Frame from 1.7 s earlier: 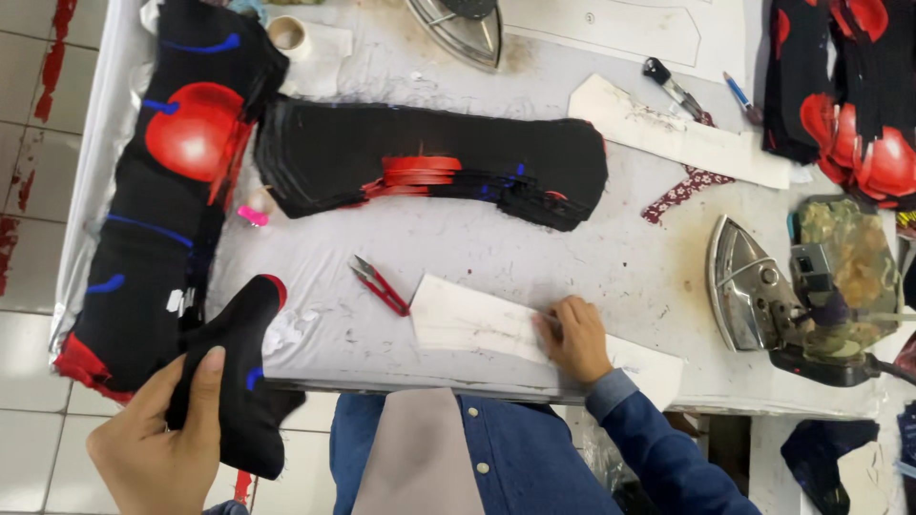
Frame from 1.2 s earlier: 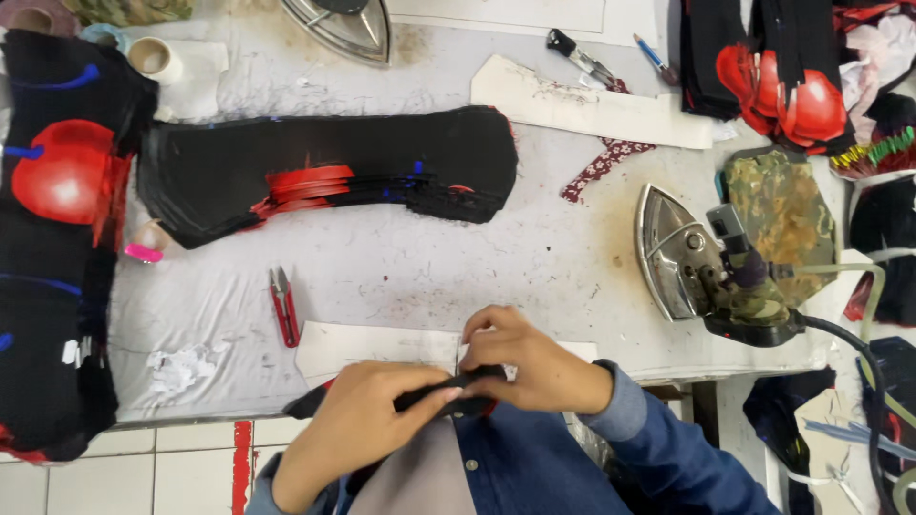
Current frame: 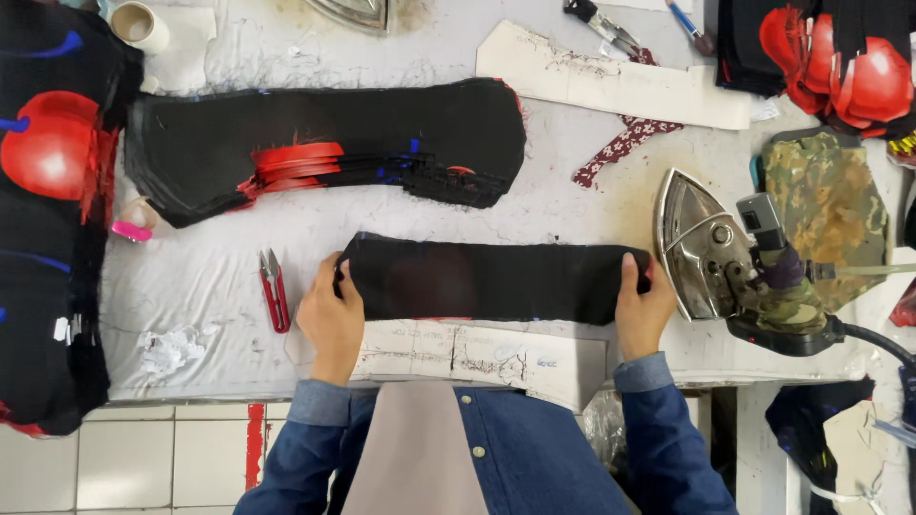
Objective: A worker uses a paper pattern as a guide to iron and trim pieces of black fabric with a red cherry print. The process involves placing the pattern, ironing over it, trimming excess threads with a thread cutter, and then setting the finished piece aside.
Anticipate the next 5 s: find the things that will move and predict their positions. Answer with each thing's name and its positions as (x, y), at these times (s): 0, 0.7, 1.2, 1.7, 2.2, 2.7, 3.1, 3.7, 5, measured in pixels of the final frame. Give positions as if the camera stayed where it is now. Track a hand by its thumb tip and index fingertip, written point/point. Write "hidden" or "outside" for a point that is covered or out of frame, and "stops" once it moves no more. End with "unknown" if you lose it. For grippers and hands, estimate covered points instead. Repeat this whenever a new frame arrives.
black cherry-print fabric piece: (490, 280) (479, 267) (461, 271) (453, 274) stops
white paper collar pattern: (452, 355) (452, 355) (452, 355) (452, 355) (443, 363) (456, 275) (452, 280) (447, 279) (462, 275)
left hand: (344, 278)/(342, 267) (325, 277)/(324, 252) (314, 260)/(296, 255) (313, 301)/(258, 287) (304, 374)/(291, 376) (331, 282)/(301, 291) (330, 291)/(299, 304) (334, 285)/(300, 307) (341, 280)/(295, 301)
right hand: (631, 269)/(635, 274) (625, 264)/(629, 279) (611, 299)/(611, 290) (582, 365)/(602, 355) (597, 369)/(612, 364) (591, 275)/(614, 273) (590, 280)/(611, 279) (594, 289)/(617, 286) (587, 334)/(592, 311)

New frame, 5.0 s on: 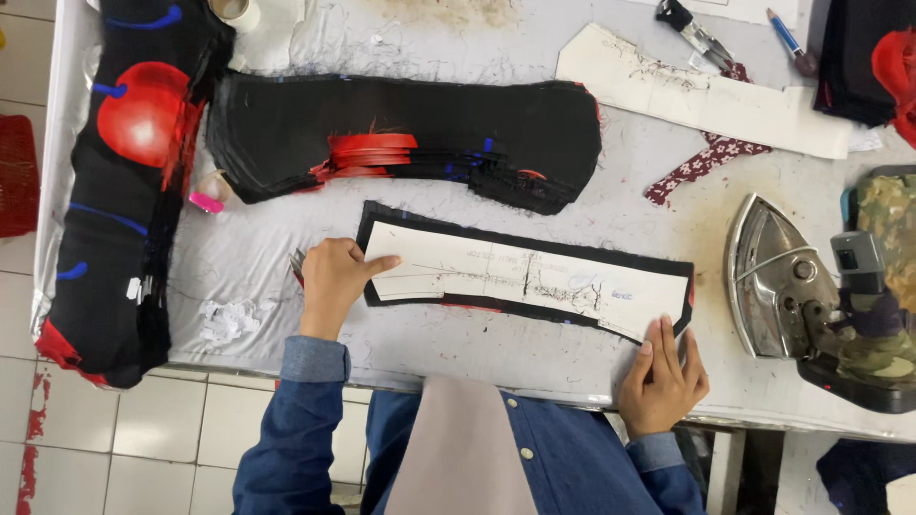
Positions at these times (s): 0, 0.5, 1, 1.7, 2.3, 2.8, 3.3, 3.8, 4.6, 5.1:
left hand: (402, 267)/(356, 283) (400, 276)/(365, 279) (399, 275)/(363, 282) (387, 305)/(364, 299) (381, 302)/(367, 303) (355, 277)/(352, 282) (360, 253)/(349, 245) (444, 301)/(438, 274) (447, 306)/(444, 282) (490, 330)/(495, 316)
right hand: (649, 353)/(656, 329) (651, 352)/(658, 328) (652, 352)/(658, 327) (650, 351)/(657, 328) (650, 352)/(658, 328) (650, 352)/(659, 330) (650, 352)/(659, 330) (645, 351)/(652, 329) (647, 354)/(654, 332) (580, 350)/(572, 332)

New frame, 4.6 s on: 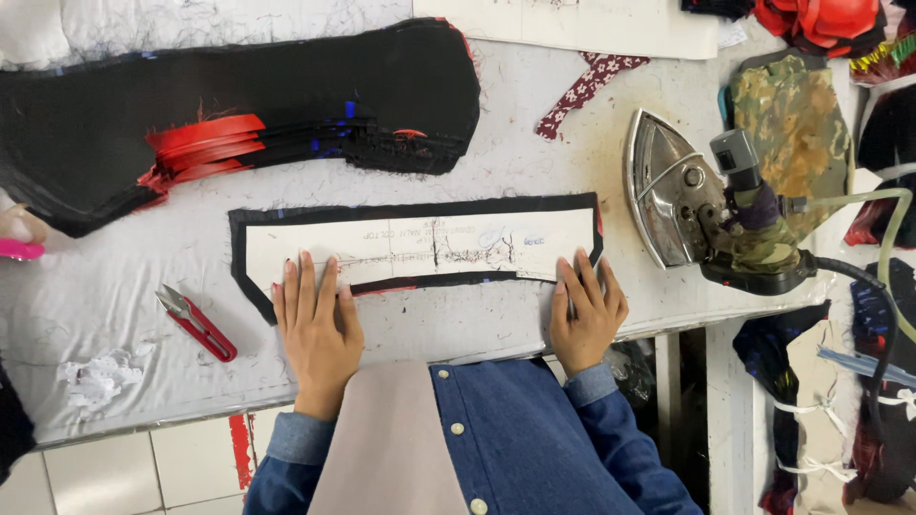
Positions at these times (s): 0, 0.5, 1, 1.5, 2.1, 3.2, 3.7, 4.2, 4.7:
red thread snips: (197, 323) (197, 323) (366, 313) (479, 305) (549, 306) (548, 302) (610, 293) (535, 309) (531, 307)
left hand: (347, 295)/(337, 270) (400, 309)/(402, 293) (324, 259)/(283, 243) (429, 314)/(438, 302) (219, 321)/(204, 302) (271, 284)/(219, 280) (422, 290)/(427, 271) (507, 296)/(521, 277) (500, 303)/(509, 281)
right hand: (564, 292)/(566, 269) (499, 304)/(487, 288) (496, 320)/(483, 309) (469, 309)/(438, 281) (551, 308)/(546, 271) (555, 295)/(549, 268) (594, 297)/(572, 305) (531, 300)/(507, 337) (530, 304)/(500, 333)

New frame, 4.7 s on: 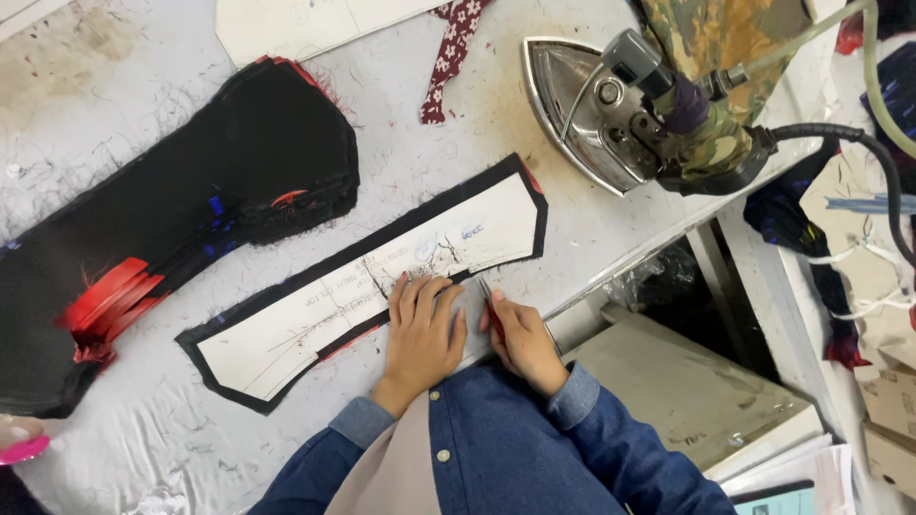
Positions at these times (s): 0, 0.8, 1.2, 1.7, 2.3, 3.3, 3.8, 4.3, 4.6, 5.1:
red thread snips: (494, 312) (481, 300) (478, 301) (431, 351) (345, 374) (345, 366) (282, 395) (232, 395) stops
steam iron with camouflage-wrapped handle: (634, 120) (634, 120) (634, 120) (634, 120) (634, 120) (634, 120) (634, 120) (634, 120) (634, 120) (631, 148)
left hand: (465, 318)/(465, 292) (453, 321)/(460, 292) (451, 324)/(460, 298) (318, 392)/(290, 366) (303, 402)/(282, 379) (296, 402)/(280, 381) (197, 418)/(196, 404) (437, 329)/(418, 299) (441, 300)/(423, 290) (444, 290)/(426, 291)
right hand: (500, 299)/(482, 337) (479, 293)/(474, 334) (477, 293)/(473, 334) (422, 355)/(414, 382) (329, 388)/(333, 426) (334, 377)/(339, 416) (276, 443)/(279, 399) (465, 294)/(466, 292) (477, 259)/(482, 249) (611, 129)/(644, 138)

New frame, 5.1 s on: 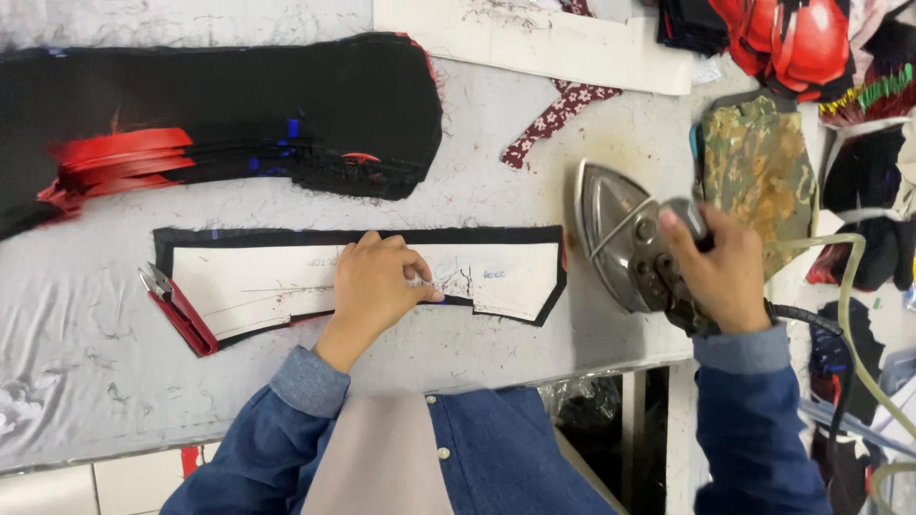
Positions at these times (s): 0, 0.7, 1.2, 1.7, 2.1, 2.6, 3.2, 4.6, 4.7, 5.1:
black cherry-print fabric piece: (361, 272) (361, 272) (361, 272) (361, 272) (361, 272) (361, 272) (361, 272) (361, 272) (361, 272) (386, 250)
white paper collar pattern: (365, 279) (365, 279) (365, 279) (365, 279) (365, 279) (365, 279) (365, 279) (357, 241) (380, 249) (405, 324)
steam iron with camouflage-wrapped handle: (658, 257) (507, 323) (542, 313) (444, 318) (471, 319) (443, 334) (354, 300) (689, 238) stops
left hand: (446, 301)/(428, 294) (399, 314)/(362, 297) (366, 309)/(335, 294) (324, 287)/(321, 290) (307, 317)/(276, 293) (289, 308)/(270, 296) (192, 292)/(204, 280) (210, 339)/(190, 301) (200, 327)/(183, 295) (231, 264)/(199, 270)
right hand: (666, 229)/(684, 250) (462, 359)/(492, 329) (507, 328)/(536, 300) (386, 380)/(424, 344) (431, 375)/(451, 326) (400, 401)/(404, 349) (280, 359)/(285, 311) (508, 270)/(502, 263) (523, 306)/(507, 275) (530, 259)/(552, 267)

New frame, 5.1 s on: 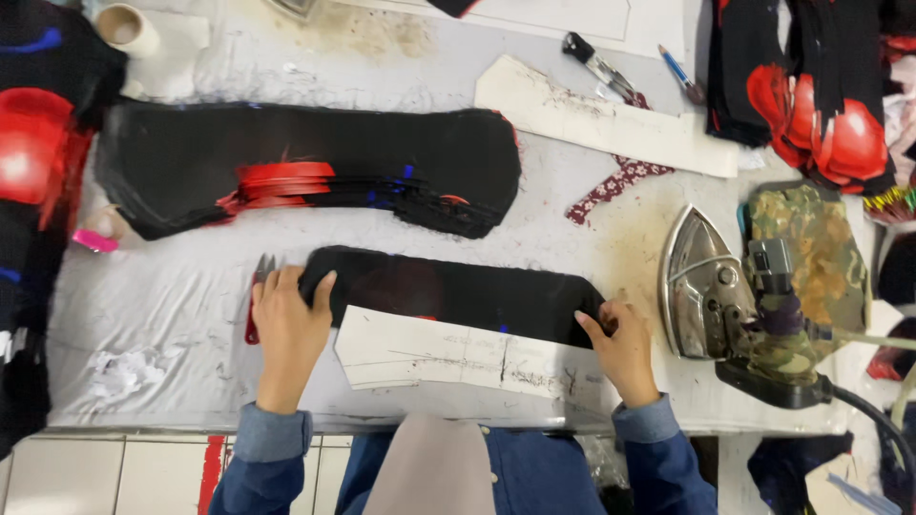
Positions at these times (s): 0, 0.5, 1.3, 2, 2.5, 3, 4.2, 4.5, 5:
black cherry-print fabric piece: (458, 292) (319, 162) (314, 150) stops
black cherry-print fabric piece: (26, 229) (26, 229) (31, 214) outside outside outside outside outside outside
left hand: (335, 286)/(309, 287) (166, 154)/(111, 131) outside outside outside outside outside outside outside
right hand: (585, 315)/(604, 325) (505, 158)/(535, 140) (69, 258)/(34, 231) outside outside outside outside outside outside

